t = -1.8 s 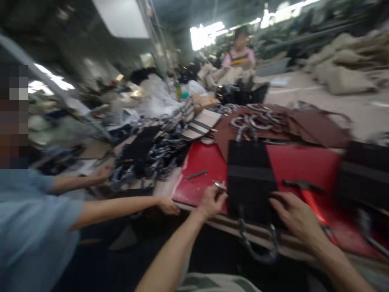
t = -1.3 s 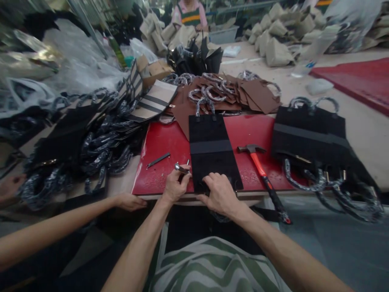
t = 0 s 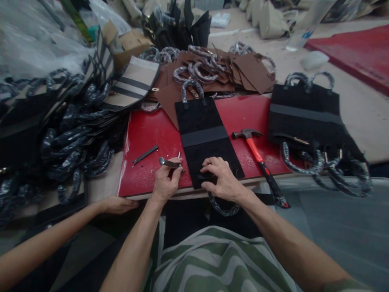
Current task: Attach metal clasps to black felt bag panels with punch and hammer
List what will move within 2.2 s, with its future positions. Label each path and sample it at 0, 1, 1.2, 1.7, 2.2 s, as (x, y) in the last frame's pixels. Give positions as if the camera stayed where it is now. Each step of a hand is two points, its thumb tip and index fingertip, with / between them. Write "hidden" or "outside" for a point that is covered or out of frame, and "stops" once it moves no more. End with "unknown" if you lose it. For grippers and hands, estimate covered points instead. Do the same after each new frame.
metal punch tool: (170, 164) (181, 174) (181, 172) (186, 175) (192, 175)
left hand: (180, 168)/(181, 161) (194, 176)/(196, 171) (195, 175)/(197, 170) (197, 177)/(199, 173) (199, 178)/(201, 173)
right hand: (206, 180)/(202, 173) (208, 177)/(204, 172) (209, 176)/(204, 172) (209, 176)/(205, 173) (245, 184)/(245, 180)

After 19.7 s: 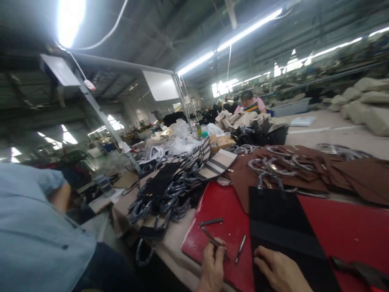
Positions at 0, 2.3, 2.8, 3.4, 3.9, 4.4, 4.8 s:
black felt bag panel with handles: (284, 239) hidden hidden (284, 249) (286, 256) (286, 255) (283, 244)
metal punch tool: (213, 239) hidden hidden (218, 240) (219, 244) (231, 242) (276, 255)

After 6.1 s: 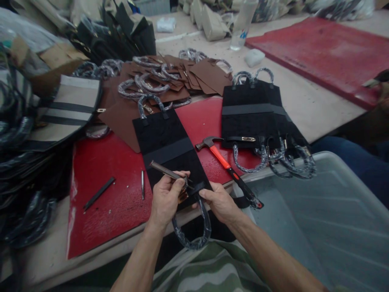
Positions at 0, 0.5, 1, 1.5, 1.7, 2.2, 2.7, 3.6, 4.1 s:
black felt bag panel with handles: (169, 156) (168, 155) (169, 154) (171, 156) (171, 157) (174, 156) (170, 154) (156, 166) (156, 166)
metal punch tool: (168, 173) (168, 174) (169, 174) (169, 172) (172, 171) (172, 171) (180, 169) (188, 174) (193, 176)
claw hammer with orange handle: (227, 166) (227, 166) (227, 166) (227, 166) (227, 166) (227, 166) (227, 166) (237, 157) (247, 149)
left hand: (183, 177)/(184, 175) (184, 180)/(185, 176) (186, 179)/(187, 176) (185, 178)/(187, 175) (187, 176)/(187, 174) (187, 178)/(189, 175) (188, 178)/(192, 175) unknown
right hand: (199, 191)/(195, 191) (197, 193)/(193, 193) (197, 192)/(196, 195) (196, 194)/(198, 198) (197, 193)/(199, 197) (201, 194)/(198, 199) (196, 193)/(196, 195) unknown

